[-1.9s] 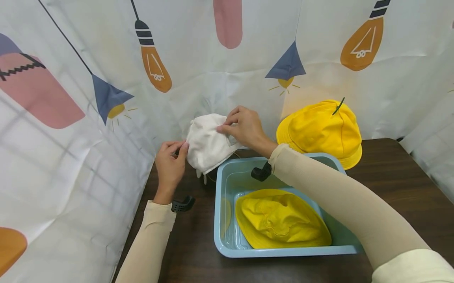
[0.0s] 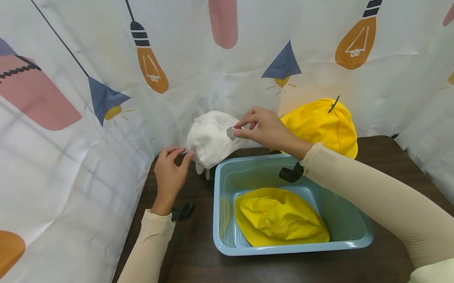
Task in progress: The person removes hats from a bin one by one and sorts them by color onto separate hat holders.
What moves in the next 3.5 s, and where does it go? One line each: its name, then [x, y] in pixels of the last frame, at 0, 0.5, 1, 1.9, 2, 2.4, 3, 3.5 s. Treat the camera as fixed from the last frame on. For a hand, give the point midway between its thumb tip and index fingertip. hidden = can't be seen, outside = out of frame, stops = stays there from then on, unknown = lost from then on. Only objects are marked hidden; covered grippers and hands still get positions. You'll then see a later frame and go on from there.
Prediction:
plain yellow bucket hat: [279, 218] [279, 218] [279, 218] [281, 217] [283, 216] [286, 210] [296, 185] [311, 129]
left hand: [181, 151] [197, 171] [211, 186] stops
right hand: [228, 133] [258, 177] [271, 205] [279, 203] [280, 200] [286, 187] [301, 149] [328, 81]

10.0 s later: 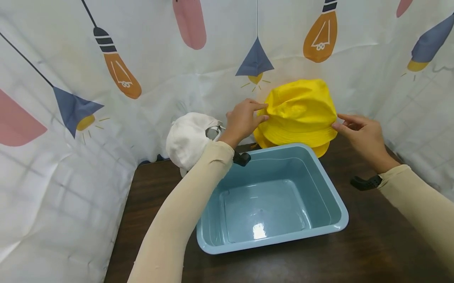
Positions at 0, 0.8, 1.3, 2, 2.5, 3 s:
left hand: [263, 111] [270, 110] [275, 114] [270, 124] [276, 108] [280, 99]
right hand: [331, 121] [324, 127] [323, 133] [318, 137] [333, 115] [322, 114]

